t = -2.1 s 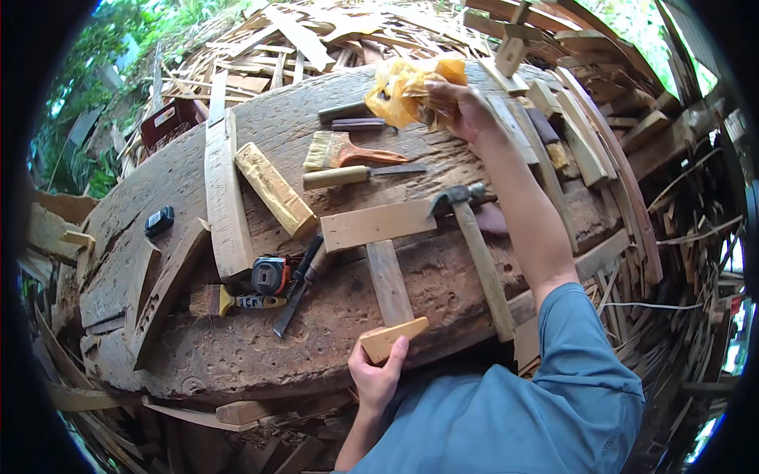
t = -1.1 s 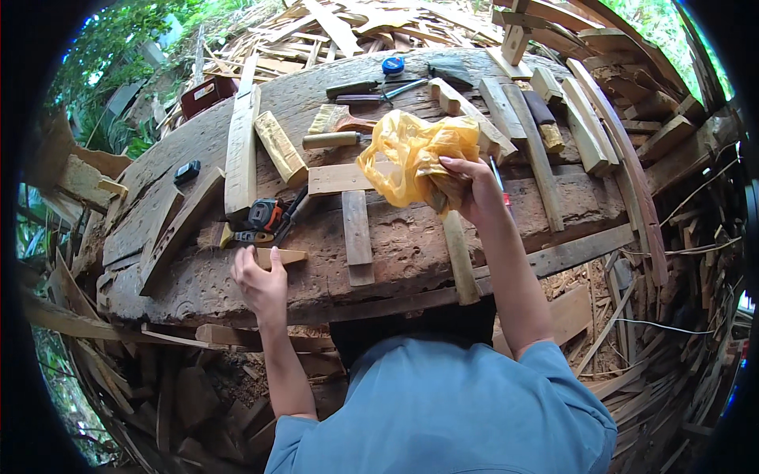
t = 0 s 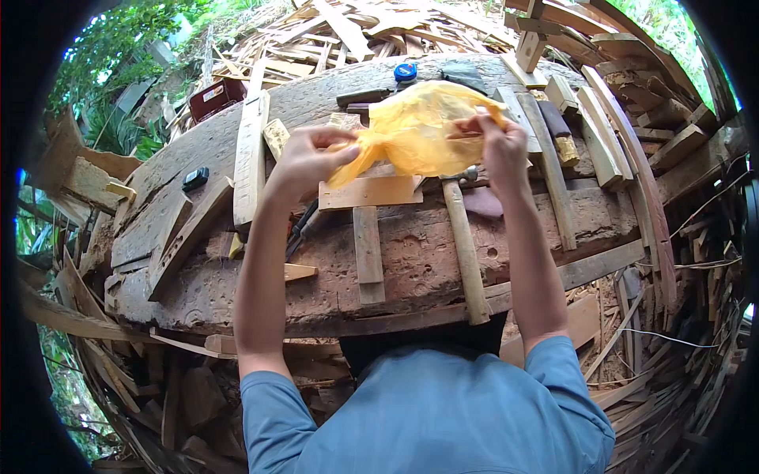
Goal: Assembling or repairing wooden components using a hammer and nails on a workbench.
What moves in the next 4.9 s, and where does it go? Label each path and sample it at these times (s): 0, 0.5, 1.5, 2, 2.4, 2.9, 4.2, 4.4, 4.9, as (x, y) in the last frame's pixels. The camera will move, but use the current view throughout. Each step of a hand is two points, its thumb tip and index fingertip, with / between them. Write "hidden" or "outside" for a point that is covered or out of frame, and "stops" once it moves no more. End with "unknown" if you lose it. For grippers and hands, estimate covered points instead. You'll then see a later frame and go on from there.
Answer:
yellow plastic bag of nails: (421, 130) (419, 159) (398, 116) (399, 136) (392, 138) (390, 137) (386, 140) (381, 132) (387, 157)
small metal nail: hidden hidden hidden hidden hidden hidden (399, 204) (412, 217) (417, 251)
left hand: (357, 150)/(350, 137) (370, 159)/(359, 137) (311, 99)/(304, 69) (357, 121)/(361, 95) (346, 164)/(362, 103) (357, 167)/(363, 104) (355, 146)/(353, 123) (349, 135)/(347, 112) (272, 231)/(279, 209)
right hand: (480, 113)/(465, 123) (504, 155)/(513, 123) (427, 125)/(427, 107) (421, 170)/(424, 163) (388, 142)/(388, 138) (385, 141)/(384, 137) (402, 189)/(395, 192) (418, 205)/(403, 205) (432, 266)/(424, 260)

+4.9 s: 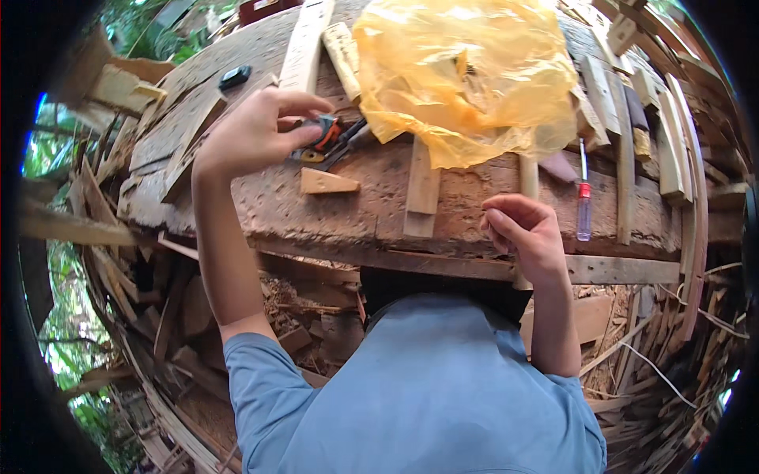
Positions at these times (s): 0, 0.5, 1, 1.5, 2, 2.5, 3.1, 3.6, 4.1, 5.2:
small tapered wooden wedge: (326, 182) (331, 186) (412, 231) (409, 215) (417, 219) (451, 257) (465, 274) (523, 317) (447, 308) (450, 245)
T-shaped wooden assembly: (423, 178) (423, 178) (423, 178) (423, 178) (423, 178) (441, 189) (453, 202) (494, 285) (394, 323) (445, 322)
small metal nail: (480, 190) (472, 218) (464, 220) hidden hidden hidden hidden (552, 279) hidden hidden
left hand: (316, 133)/(328, 111) (316, 194)/(315, 171) (404, 248)/(407, 215) (405, 226)/(389, 188) (426, 223)/(407, 193) (456, 260)/(436, 224) (421, 217)/(437, 183) (470, 289)/(490, 263) (422, 320)/(411, 305) (454, 287)/(450, 281)
right hand: (491, 212)/(483, 203) (477, 225)/(474, 212) (476, 230)/(473, 222) (453, 231)/(455, 218) (455, 223)/(460, 211) (482, 253)/(492, 231) (496, 261)/(508, 236) (537, 296)/(547, 259) (432, 283)/(425, 259) (448, 242)/(438, 229)

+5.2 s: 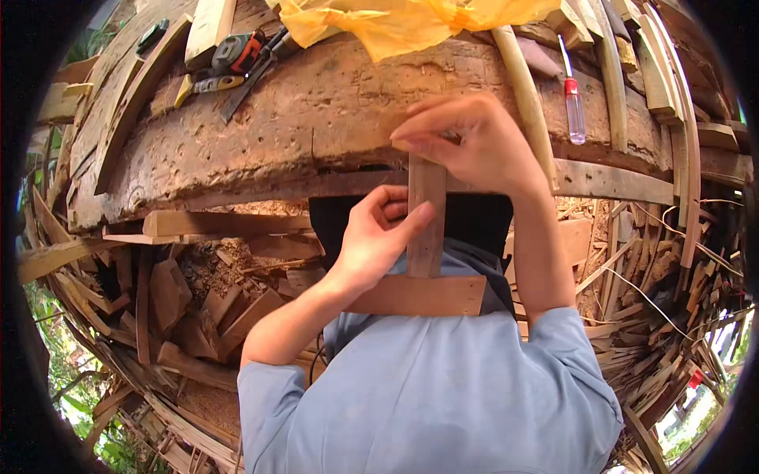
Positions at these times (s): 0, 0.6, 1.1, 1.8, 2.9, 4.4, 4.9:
yellow plastic bag of nails: (403, 18) (403, 18) (403, 18) (403, 18) outside outside outside
small tapered wooden wedge: (417, 145) (398, 162) (402, 172) (424, 166) (430, 163) stops
left hand: (428, 205)/(421, 199) (420, 228)/(409, 232) (399, 200)/(389, 199) (394, 170)/(391, 174) outside outside outside
right hand: (414, 144)/(398, 129) (395, 163)/(394, 145) (396, 170)/(383, 153) (430, 146)/(434, 127) (429, 99)/(430, 84) outside outside

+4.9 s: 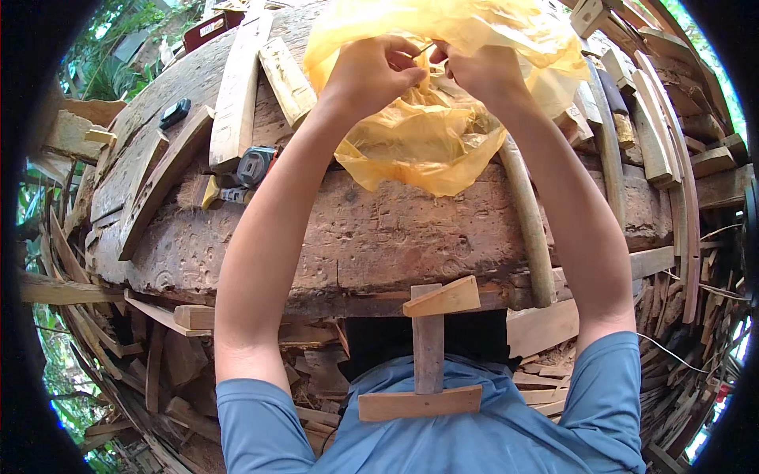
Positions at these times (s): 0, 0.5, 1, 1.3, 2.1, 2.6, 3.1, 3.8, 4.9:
yellow plastic bag of nails: (439, 89) (414, 160) stops
small metal nail: (425, 49) (413, 143) (389, 273) (371, 282) (409, 292) (424, 291) (428, 291) (433, 290) (431, 297)
left hand: (418, 77)/(410, 53) (403, 165)/(398, 146) (378, 282)/(372, 269) (368, 290)/(362, 278) (409, 296)/(409, 270) (418, 295)/(422, 280) (418, 299)/(423, 285) (422, 299)/(429, 286) (421, 297)/(427, 292)
right hand: (438, 52)/(435, 49) (481, 154)/(467, 152) (467, 318)/(456, 289) (452, 316)/(449, 275) (453, 315)/(452, 270) (452, 315)/(452, 271) (452, 315)/(453, 270) (453, 313)/(452, 270) (503, 260)/(522, 238)

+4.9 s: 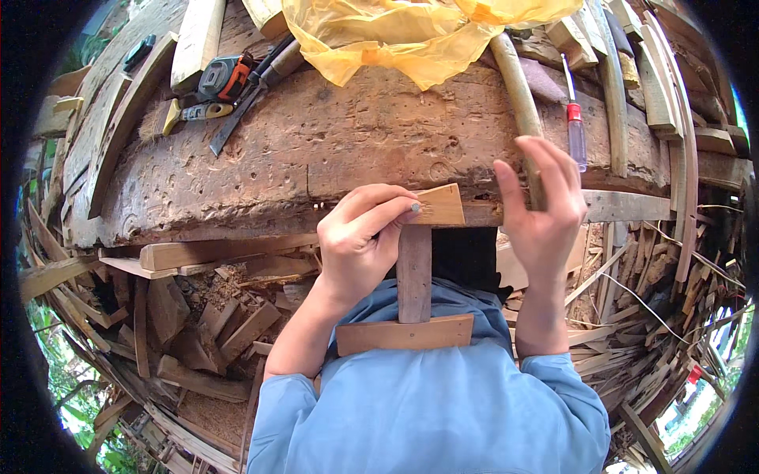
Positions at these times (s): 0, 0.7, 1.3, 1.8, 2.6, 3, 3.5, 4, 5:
small tapered wooden wedge: (432, 206) (422, 221) (420, 222) (432, 211) stops
small metal nail: (416, 207) (373, 219) (333, 230) (339, 204) (411, 206) (415, 205) (415, 206) (413, 205) (424, 207)
left hand: (405, 208)/(412, 200) (407, 238)/(404, 230) (354, 214)/(347, 207) (356, 209)/(346, 193) (407, 212)/(406, 197) (408, 210)/(412, 196) (407, 208)/(411, 194) (402, 207)/(406, 197) (410, 208)/(418, 195)
right hand: (501, 168)/(523, 145) (452, 227)/(456, 220) (455, 230)/(461, 221) (451, 222)/(458, 200) (443, 218)/(463, 174) (444, 220)/(459, 172) stops

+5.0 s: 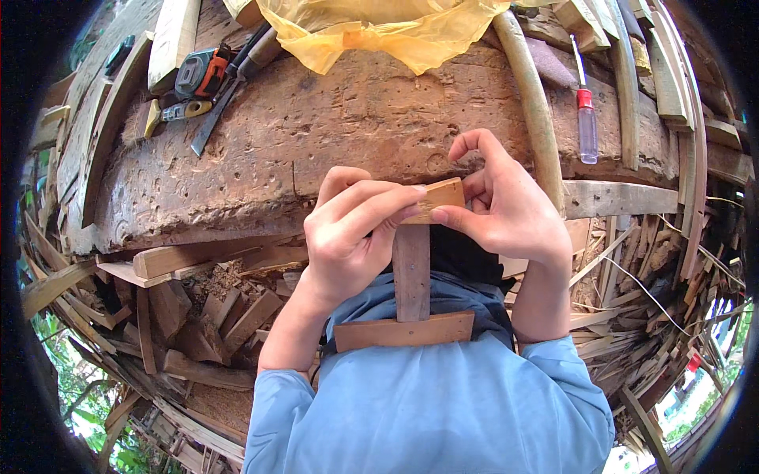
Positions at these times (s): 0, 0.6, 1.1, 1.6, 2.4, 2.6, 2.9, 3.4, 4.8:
small tapered wooden wedge: (429, 201) (428, 200) (433, 198) (432, 199) (434, 200) (435, 199) (432, 199) (414, 206) (407, 206)
small metal nail: (421, 204) (416, 211) (418, 213) (419, 215) (419, 211) (415, 209) (408, 209) (363, 205) (390, 267)
left hand: (406, 204)/(414, 191) (402, 206)/(409, 199) (401, 216)/(413, 204) (397, 215)/(412, 203) (394, 217)/(411, 204) (391, 210)/(410, 202) (394, 206)/(406, 202) (374, 198)/(370, 197) (396, 278)/(390, 277)
right hand: (441, 217)/(456, 162) (442, 213)/(459, 161) (442, 211)/(459, 162) (441, 213)/(457, 164) (526, 113)/(549, 98) (519, 118)/(550, 93) (436, 204)/(452, 170) (428, 212)/(444, 179) (423, 211)/(436, 173)

